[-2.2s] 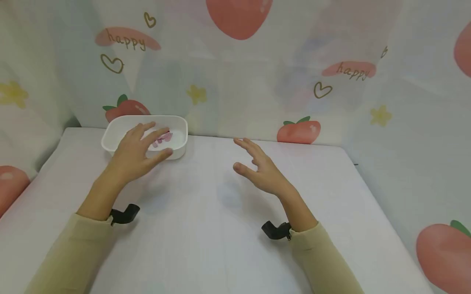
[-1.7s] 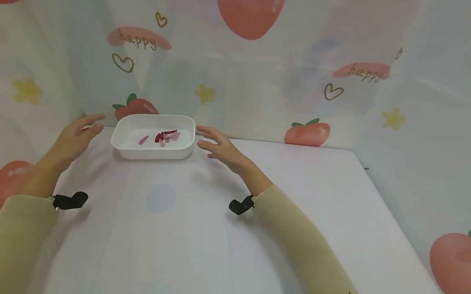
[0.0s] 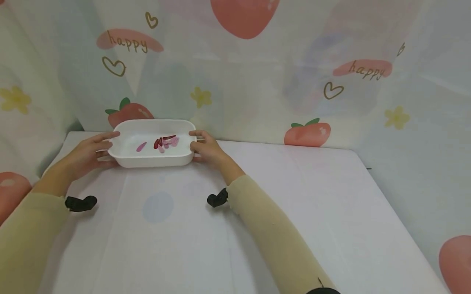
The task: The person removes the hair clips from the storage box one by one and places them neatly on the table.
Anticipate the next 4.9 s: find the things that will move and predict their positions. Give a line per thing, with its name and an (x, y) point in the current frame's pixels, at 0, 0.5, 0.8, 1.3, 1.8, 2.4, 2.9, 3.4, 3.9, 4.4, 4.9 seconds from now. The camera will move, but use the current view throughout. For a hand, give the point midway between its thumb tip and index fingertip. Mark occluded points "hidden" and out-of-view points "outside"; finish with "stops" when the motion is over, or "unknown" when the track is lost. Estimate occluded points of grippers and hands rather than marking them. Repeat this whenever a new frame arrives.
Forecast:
white storage box: (152, 143) (157, 147) (163, 150) (171, 152) (178, 153) (187, 160) (196, 163) (206, 167) (214, 171) (223, 176) (231, 181)
left hand: (127, 138) (132, 142) (137, 144) (144, 147) (151, 148) (160, 154) (169, 157) (178, 162) (185, 167) (194, 172) (201, 177)
right hand: (199, 141) (205, 144) (210, 147) (218, 152) (225, 155) (235, 161) (245, 166) (254, 170) (262, 175) (272, 179) (280, 183)

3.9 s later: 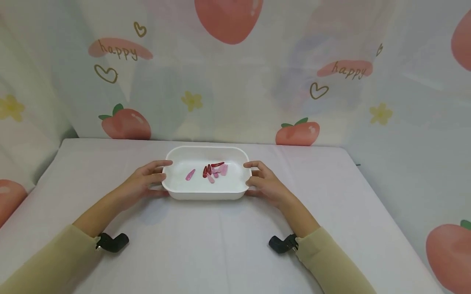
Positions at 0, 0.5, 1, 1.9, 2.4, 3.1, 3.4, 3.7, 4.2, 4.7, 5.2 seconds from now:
white storage box: (207, 172) (216, 177) (223, 181) (235, 188) stops
light pink hair clip: (211, 180) (211, 180) (211, 180) (211, 180) (211, 180) (237, 182) (233, 186) (230, 190) (239, 182) (248, 175) (254, 161)
left hand: (178, 169) (187, 174) (194, 178) (206, 185) stops
right hand: (254, 174) (264, 178) (272, 182) (257, 167) (246, 194) (249, 197) (249, 199) (248, 195) (247, 192) (257, 175) (261, 162)

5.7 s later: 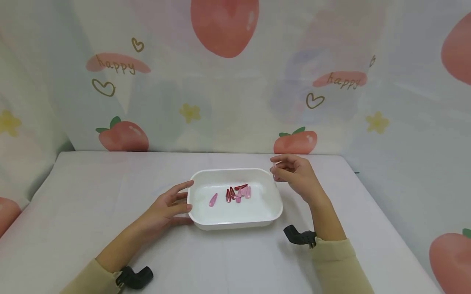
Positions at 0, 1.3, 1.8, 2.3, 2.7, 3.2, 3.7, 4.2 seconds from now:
light pink hair clip: (273, 170) (280, 181) (279, 184) (279, 185) (280, 191) stops
right hand: (280, 166) (287, 177) (284, 184) (286, 185) (289, 178) (284, 164) (261, 174) (246, 187)

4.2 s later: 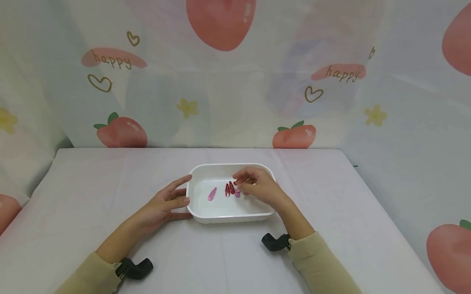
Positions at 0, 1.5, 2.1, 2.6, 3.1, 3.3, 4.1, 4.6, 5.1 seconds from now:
red hair clip: (227, 190) (234, 192) (236, 181) (249, 169) (260, 166) (265, 164) (279, 164) (274, 167) (285, 168)
right hand: (245, 182) (245, 196) (245, 181) (255, 168) (266, 161) (271, 159) (284, 159) (279, 161) (291, 163)

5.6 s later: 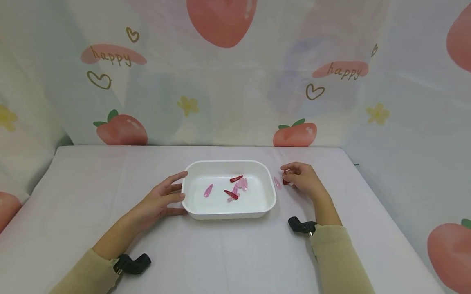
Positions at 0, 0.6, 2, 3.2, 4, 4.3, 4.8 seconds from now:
red hair clip: (232, 194) (232, 194) (232, 194) (233, 193) (232, 185) (235, 175) (246, 172)
right hand: (291, 172) (290, 173) (239, 185) (238, 196) (237, 190) (240, 177) (253, 168)

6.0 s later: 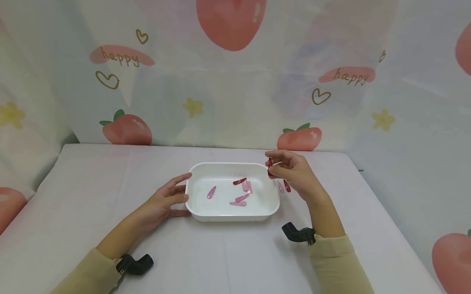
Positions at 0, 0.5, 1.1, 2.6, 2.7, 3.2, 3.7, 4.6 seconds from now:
red hair clip: (270, 167) (277, 165) (283, 165) (288, 176) (287, 177) (288, 179) (295, 182) (294, 185)
right hand: (276, 162) (283, 160) (290, 159) (295, 173) (294, 175) (295, 176) (300, 178) (295, 169)

